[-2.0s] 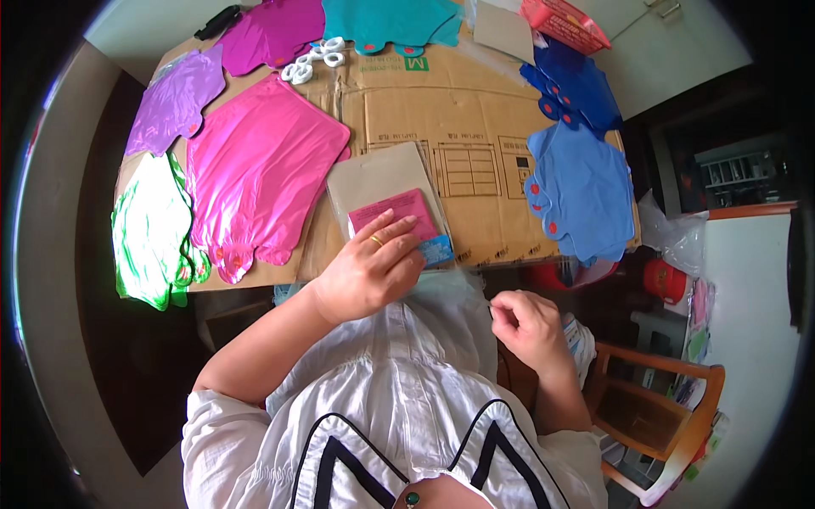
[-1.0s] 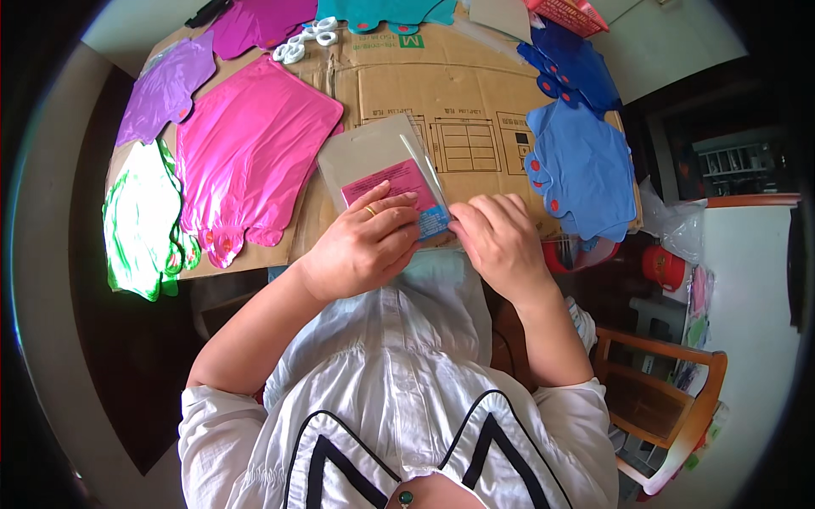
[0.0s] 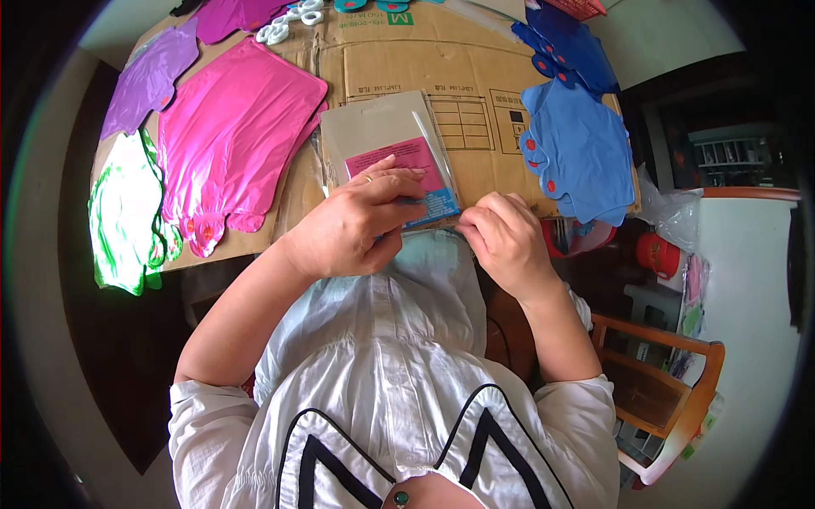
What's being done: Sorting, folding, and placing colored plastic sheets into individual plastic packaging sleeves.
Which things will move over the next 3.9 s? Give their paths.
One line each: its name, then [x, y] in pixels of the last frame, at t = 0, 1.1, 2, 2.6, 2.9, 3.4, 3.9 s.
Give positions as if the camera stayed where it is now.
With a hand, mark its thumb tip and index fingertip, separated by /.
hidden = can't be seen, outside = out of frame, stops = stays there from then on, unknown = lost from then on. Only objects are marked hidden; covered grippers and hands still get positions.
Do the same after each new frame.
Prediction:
clear plastic sleeve with card, folded sheets and blue label: [387, 155] [388, 156] [389, 157] [387, 173] [386, 174] [383, 159] [404, 184]
left hand: [390, 226]/[423, 210] [388, 223]/[422, 209] [388, 225]/[423, 209] [348, 270]/[365, 236] [351, 236]/[349, 226] [403, 251]/[435, 196] [402, 274]/[438, 211]
right hand: [465, 228]/[470, 219] [471, 260]/[476, 257] [463, 352]/[464, 347] [468, 267]/[463, 234] [434, 235]/[454, 233] [440, 219]/[463, 202] [437, 250]/[421, 262]

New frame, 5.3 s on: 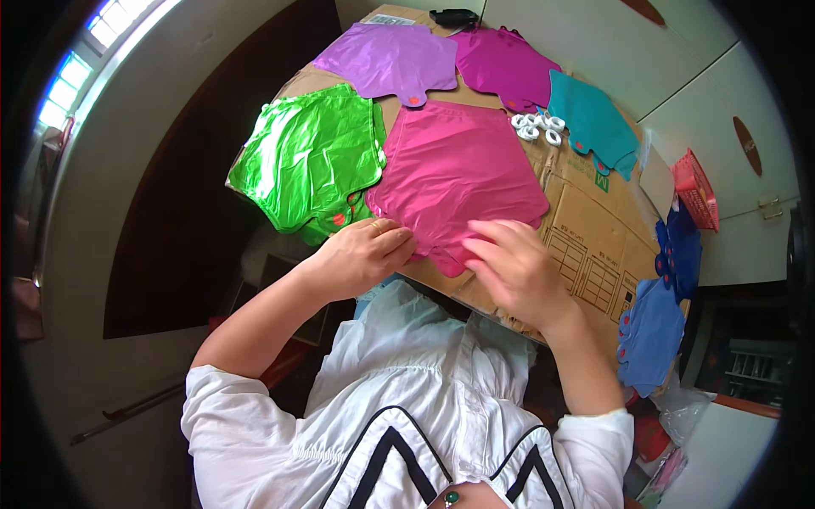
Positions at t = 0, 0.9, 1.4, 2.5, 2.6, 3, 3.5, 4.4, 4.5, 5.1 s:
pink foil sheet: [456, 178] [459, 166] [707, 146] [566, 220] stops
green foil sheet: [312, 155] [312, 155] [312, 155] [312, 155] [305, 149] [302, 145] [304, 146] [437, 16] outside [385, 58]
left hand: [394, 261]/[413, 244] [408, 254]/[424, 243] [417, 249]/[439, 210] [337, 233]/[345, 210] [329, 232]/[338, 211] [332, 206]/[329, 198] [341, 221]/[343, 198] [400, 113]/[412, 100] stops
right hand: [476, 262]/[472, 243] [434, 211]/[443, 211] [714, 227]/[707, 217] [377, 189]/[367, 181] [360, 193]/[352, 188] [347, 200]/[341, 195] [339, 177]/[352, 173] outside outside [425, 88]/[421, 84]

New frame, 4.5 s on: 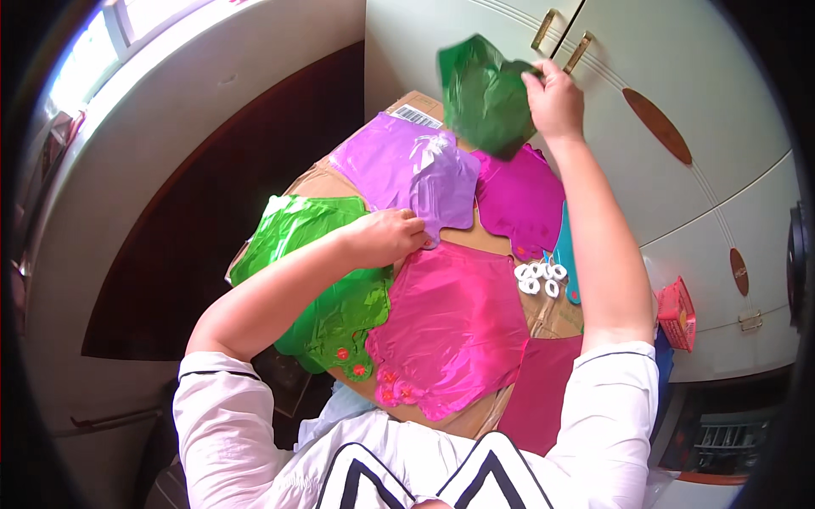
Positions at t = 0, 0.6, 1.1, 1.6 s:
green foil sheet: [486, 98] [409, 169] [412, 167] [412, 163]
left hand: [408, 247]/[422, 238] [410, 248]/[424, 236] [409, 236]/[424, 229] [422, 219]/[425, 212]
right hand: [522, 73]/[528, 68] [443, 219]/[439, 212] [441, 219]/[430, 210] [442, 220]/[439, 219]

